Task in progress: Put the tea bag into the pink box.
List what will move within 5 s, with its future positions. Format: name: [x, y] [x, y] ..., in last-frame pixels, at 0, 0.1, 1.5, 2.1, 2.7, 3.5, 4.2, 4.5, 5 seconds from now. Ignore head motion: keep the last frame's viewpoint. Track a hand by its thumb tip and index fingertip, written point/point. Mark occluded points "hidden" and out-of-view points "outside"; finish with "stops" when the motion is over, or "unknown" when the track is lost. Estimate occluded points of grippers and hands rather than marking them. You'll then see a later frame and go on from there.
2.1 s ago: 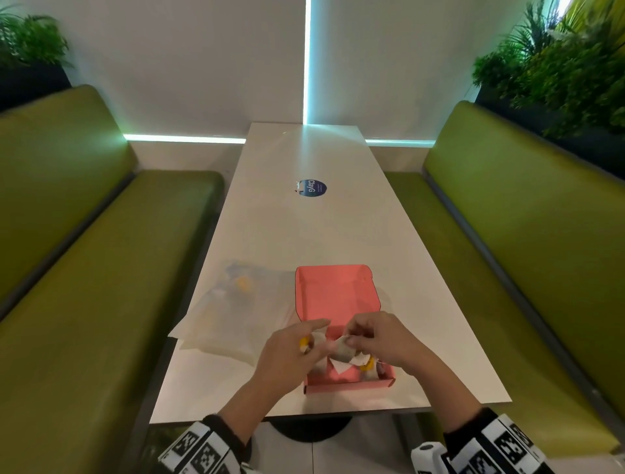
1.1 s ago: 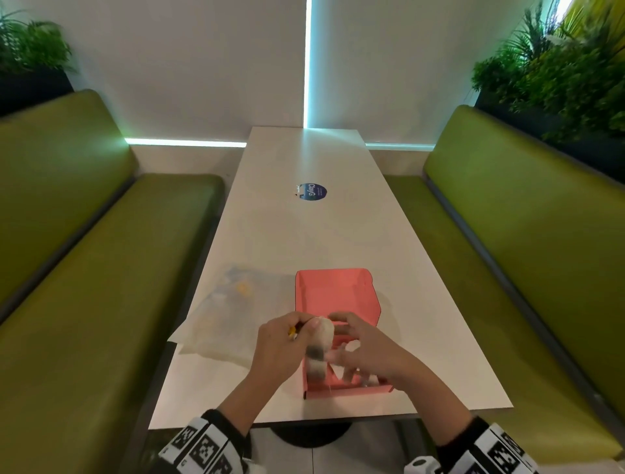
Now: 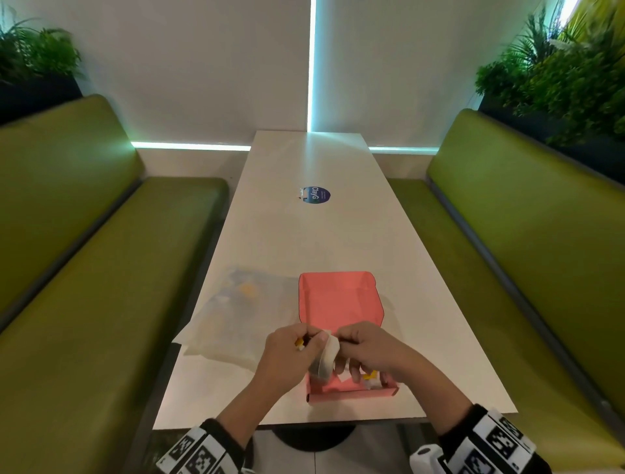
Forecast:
white tea bag: [326, 357] [327, 358] [324, 367] [319, 366] [321, 371] [321, 371] [321, 371] [321, 371] hidden
white tea bag: hidden hidden hidden [361, 351] [351, 356] [346, 331] [338, 351] [328, 330] [332, 342]
small yellow tea tags: [300, 343] [302, 344] [293, 379] [296, 381] [291, 376] [306, 342] [305, 343] [296, 334] [302, 340]
left hand: [323, 330]/[325, 336] [325, 333]/[328, 334] [322, 387]/[295, 347] [324, 390]/[309, 350] [324, 382]/[299, 344] [328, 334]/[330, 330] [331, 337]/[333, 342] [319, 322]/[320, 332] [323, 326]/[325, 339]
right hand: [333, 345]/[326, 355] [332, 341]/[329, 351] [335, 348]/[330, 344] [316, 375]/[317, 378] [361, 380]/[365, 365] [351, 319]/[351, 319] [337, 336]/[336, 323] [333, 377]/[326, 386] [323, 373]/[319, 387]

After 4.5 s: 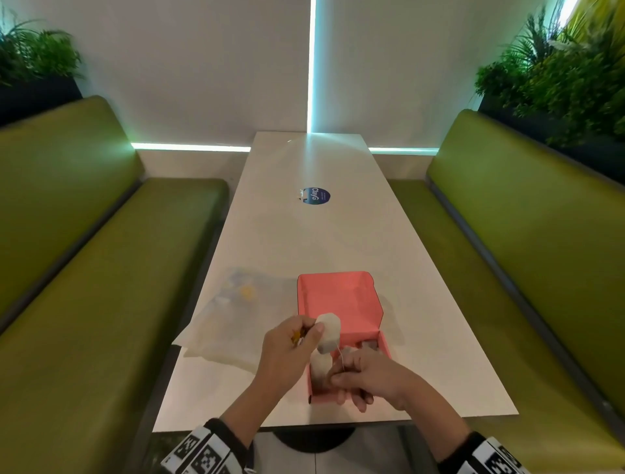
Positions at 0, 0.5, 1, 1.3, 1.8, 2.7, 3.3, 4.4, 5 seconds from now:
white tea bag: [328, 332] [333, 344] [334, 365] [333, 366] [330, 375] [319, 368] [322, 380] stops
white tea bag: [357, 360] [357, 360] [357, 360] [357, 360] [357, 360] [357, 360] [354, 359] [343, 353] [332, 352]
small yellow tea tags: [296, 336] [302, 342] [308, 352] [307, 353] [294, 375] [300, 381] [300, 381] [315, 351] [307, 342]
left hand: [319, 324]/[320, 334] [323, 328]/[326, 341] [332, 343]/[332, 356] [331, 344]/[331, 357] [327, 385]/[311, 344] [324, 395]/[308, 339] [325, 395]/[309, 341] [344, 345]/[339, 351] [331, 333]/[327, 349]
right hand: [333, 379]/[327, 388] [324, 375]/[319, 389] [341, 333]/[344, 349] [333, 349]/[334, 347] [337, 369]/[339, 369] [316, 376]/[319, 390] [360, 356]/[354, 349] [341, 337]/[345, 343] [340, 340]/[343, 347]

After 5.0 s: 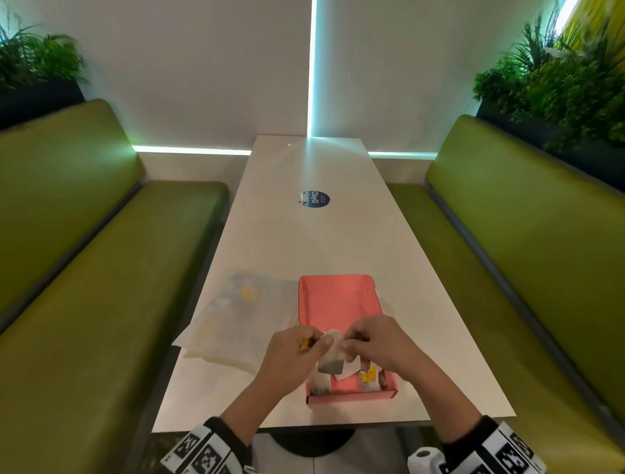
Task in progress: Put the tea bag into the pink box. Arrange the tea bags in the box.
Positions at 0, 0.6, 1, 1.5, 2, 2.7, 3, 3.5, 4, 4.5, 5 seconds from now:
white tea bag: [331, 353] [318, 339] [323, 349] [316, 358] [319, 338] [322, 330] [321, 334] [320, 338] [233, 357] [71, 435] outside
small yellow tea tags: [306, 343] [295, 338] [294, 345] hidden hidden [293, 334] [291, 338] hidden hidden hidden outside
left hand: [330, 334]/[326, 350] [315, 319]/[311, 341] [320, 333]/[315, 354] [314, 341]/[304, 363] [314, 324]/[311, 344] [313, 320]/[319, 326] [312, 325]/[317, 333] [310, 328]/[315, 337] [222, 346]/[230, 357] [66, 432]/[78, 439] outside
right hand: [339, 341]/[342, 349] [337, 340]/[336, 346] [370, 335]/[373, 344] [379, 279]/[371, 285] [350, 310]/[344, 313] [364, 304]/[364, 303] [417, 280]/[419, 281] [416, 295]/[413, 295] [270, 332]/[265, 336] [125, 381]/[118, 388] [77, 427]/[69, 435]

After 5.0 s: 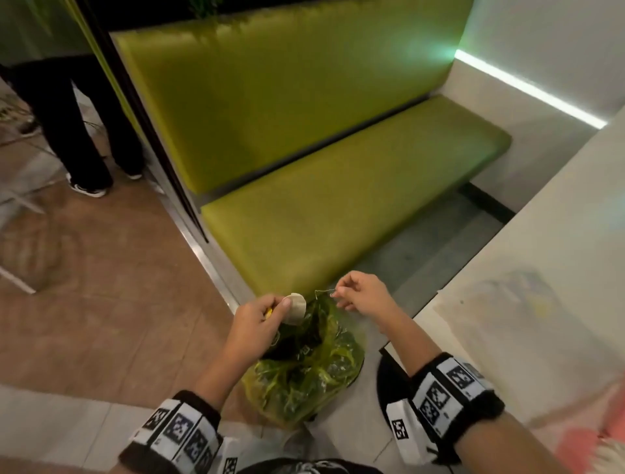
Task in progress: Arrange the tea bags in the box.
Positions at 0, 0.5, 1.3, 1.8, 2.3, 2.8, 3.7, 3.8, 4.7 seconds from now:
white tea bag: [294, 309] [291, 310] [516, 376] outside outside outside outside outside outside
pink cardboard box: [598, 445] [598, 445] [598, 445] [598, 445] [598, 445] outside outside stops
small yellow tea tags: [269, 313] [267, 313] [458, 340] [585, 439] hidden hidden hidden [578, 456] [555, 465]
left hand: [287, 296]/[292, 309] [286, 298]/[288, 309] [504, 348]/[494, 353] outside outside/[612, 467] [591, 461]/[579, 448] [607, 472]/[590, 454] outside/[606, 456] outside/[596, 445]
right hand: [340, 288]/[336, 291] [349, 281]/[345, 277] [508, 349]/[512, 348] outside outside outside outside outside outside

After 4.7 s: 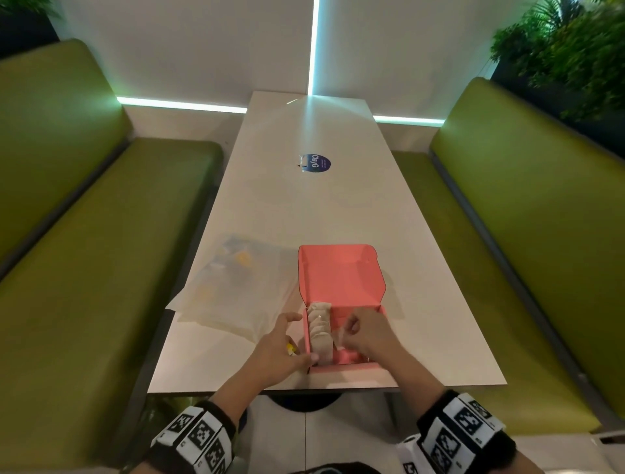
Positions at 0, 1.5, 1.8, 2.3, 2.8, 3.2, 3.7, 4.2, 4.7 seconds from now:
flat white tea bag: [341, 337] [336, 315] [368, 262] [332, 318] [346, 313] [336, 311] stops
tea bag with yellow tag: [369, 344] [369, 344] [369, 344] [369, 344] [369, 344] [369, 344] [369, 344] [369, 344] [368, 331]
small yellow tea tags: [291, 348] [308, 318] [298, 316] [303, 328] [292, 336] [293, 336] [292, 336] [293, 335] [297, 330]
left hand: [321, 354]/[302, 314] [332, 310]/[331, 314] [324, 309]/[319, 284] [332, 326]/[325, 325] [317, 339]/[305, 301] [316, 339]/[304, 300] [314, 339]/[303, 302] [320, 338]/[307, 302] [325, 327]/[317, 310]
right hand: [343, 336]/[345, 333] [336, 311]/[339, 306] [365, 275]/[367, 272] [336, 321]/[334, 312] [352, 301]/[348, 302] [341, 301]/[338, 301] [368, 313]/[374, 309] [375, 319]/[377, 325] [367, 329]/[366, 325]

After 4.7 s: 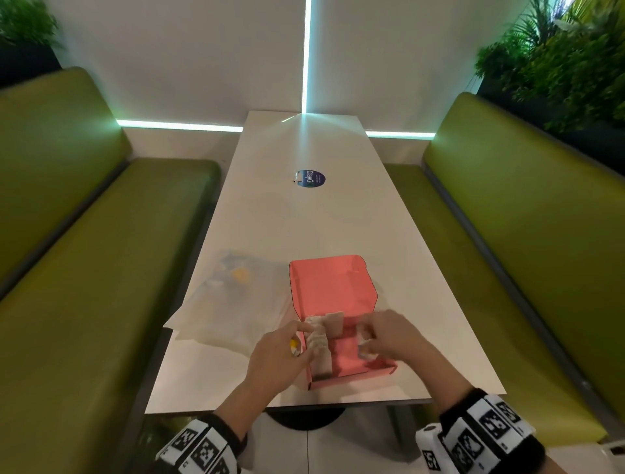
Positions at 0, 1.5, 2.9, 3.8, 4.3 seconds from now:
tea bag with yellow tag: [365, 344] [346, 332] [332, 332] [332, 332] hidden
white tea bag: hidden [369, 350] [363, 340] [352, 328] [342, 324]
small yellow tea tags: [294, 345] [293, 347] [288, 355] [310, 340] [307, 338]
left hand: [322, 341]/[314, 324] [316, 358]/[306, 325] [315, 357]/[296, 317] [343, 340]/[339, 313] [337, 333]/[330, 341]
right hand: [364, 341]/[363, 337] [349, 335]/[353, 332] [362, 349]/[366, 331] [361, 314]/[355, 315] [351, 315]/[345, 316]

